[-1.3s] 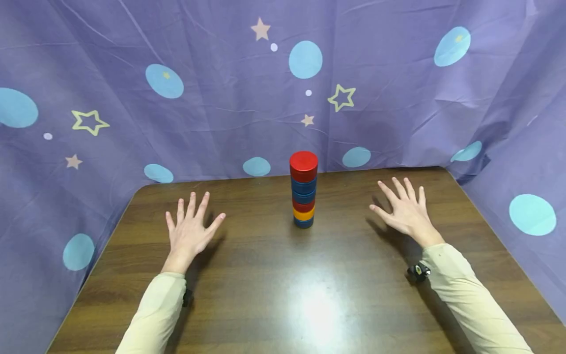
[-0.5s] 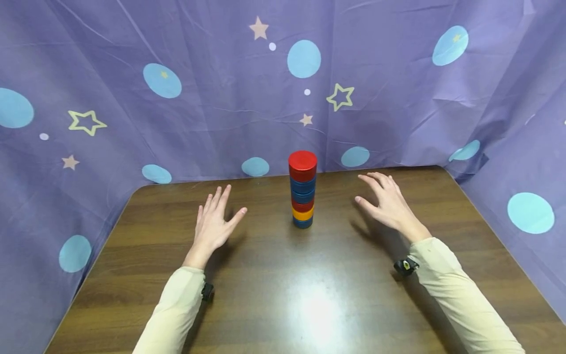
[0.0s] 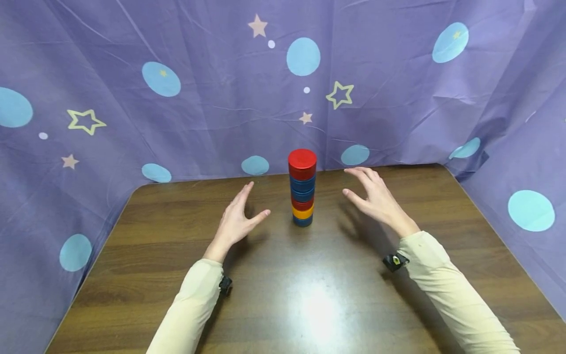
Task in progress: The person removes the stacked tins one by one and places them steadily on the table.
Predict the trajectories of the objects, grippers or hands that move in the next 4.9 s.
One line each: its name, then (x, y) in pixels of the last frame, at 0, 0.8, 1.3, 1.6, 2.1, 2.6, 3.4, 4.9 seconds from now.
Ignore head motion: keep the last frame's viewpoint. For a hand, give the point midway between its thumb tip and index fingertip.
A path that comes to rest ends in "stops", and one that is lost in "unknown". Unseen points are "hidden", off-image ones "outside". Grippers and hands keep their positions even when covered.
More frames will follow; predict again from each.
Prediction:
red round tin: (302, 163) (302, 163) (302, 163) (302, 163) (302, 163) (302, 163) (304, 161) (340, 166)
left hand: (255, 197) (289, 208) (290, 209) (293, 210) stops
right hand: (338, 181) (321, 174) (316, 166) (315, 163) (306, 162) (301, 161) (303, 158) (340, 165)

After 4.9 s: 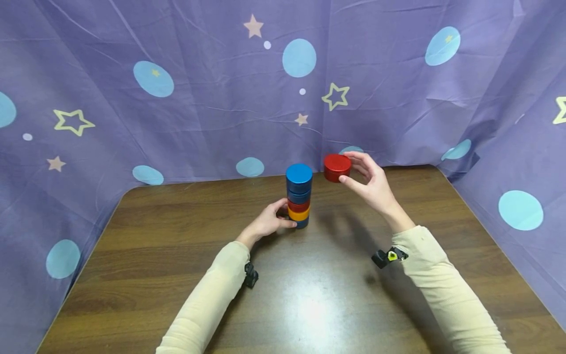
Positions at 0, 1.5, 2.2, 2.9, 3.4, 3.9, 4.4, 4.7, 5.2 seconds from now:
red round tin: (337, 168) (350, 194) (354, 209) stops
blue round tin: (299, 178) (299, 178) (299, 178) (299, 178) (299, 178) (298, 178) (291, 174) (276, 172) (255, 186)
left hand: (291, 215) (286, 181) (286, 181) (286, 182) (286, 181) (290, 175) (281, 170) (267, 169) (247, 183)
right hand: (337, 166) (348, 192) (353, 207) (349, 205) (308, 191) (299, 191) stops

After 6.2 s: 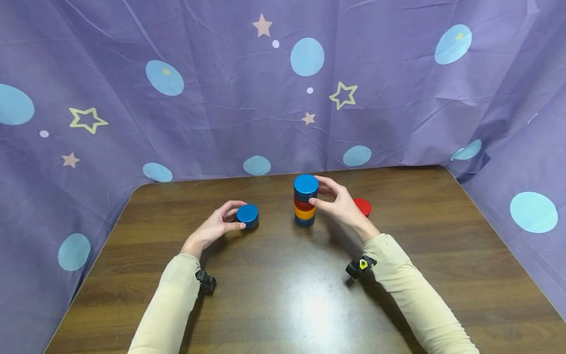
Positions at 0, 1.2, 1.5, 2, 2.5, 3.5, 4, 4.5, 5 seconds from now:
blue round tin: (306, 188) (306, 188) (306, 188) (306, 188) (309, 186) (347, 181) (365, 188) (381, 198) (384, 205)
left hand: (240, 214) (247, 203) (271, 196) (296, 200) stops
right hand: (305, 189) (305, 189) (305, 190) (304, 189) (306, 189) (343, 185) (363, 190) (379, 199) (382, 207)

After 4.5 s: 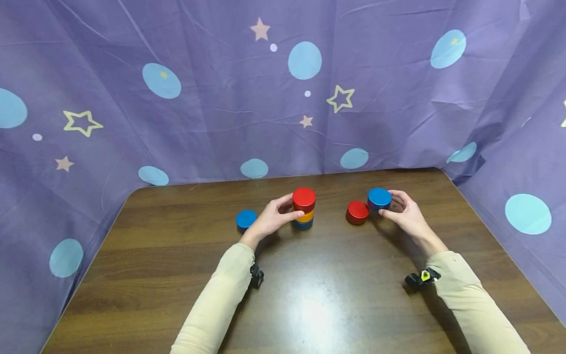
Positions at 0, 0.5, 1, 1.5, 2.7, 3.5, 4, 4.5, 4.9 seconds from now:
red round tin: (304, 200) (304, 200) (304, 200) (304, 200) (315, 197) (349, 206) (365, 222) (368, 236) (369, 238)
right hand: (377, 202) (379, 210) (375, 201) (326, 194) (308, 195) (344, 206) (360, 221) (363, 235) (363, 228)

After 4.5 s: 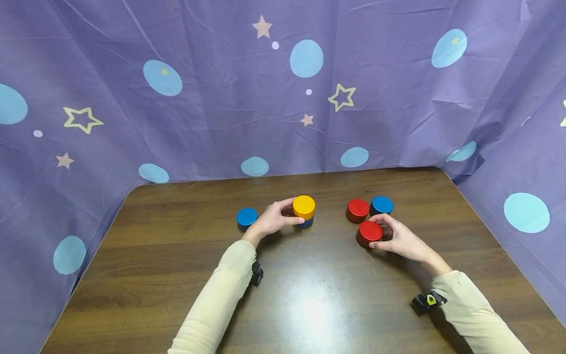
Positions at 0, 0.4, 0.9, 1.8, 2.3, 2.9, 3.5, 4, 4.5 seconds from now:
yellow round tin: (303, 206) (303, 206) (303, 206) (305, 207) (324, 207) (368, 209) (393, 217) (394, 230) (395, 230)
right hand: (363, 233) (363, 226) (332, 216) (300, 205) (319, 205) (361, 207) (388, 214) (389, 228) (390, 227)

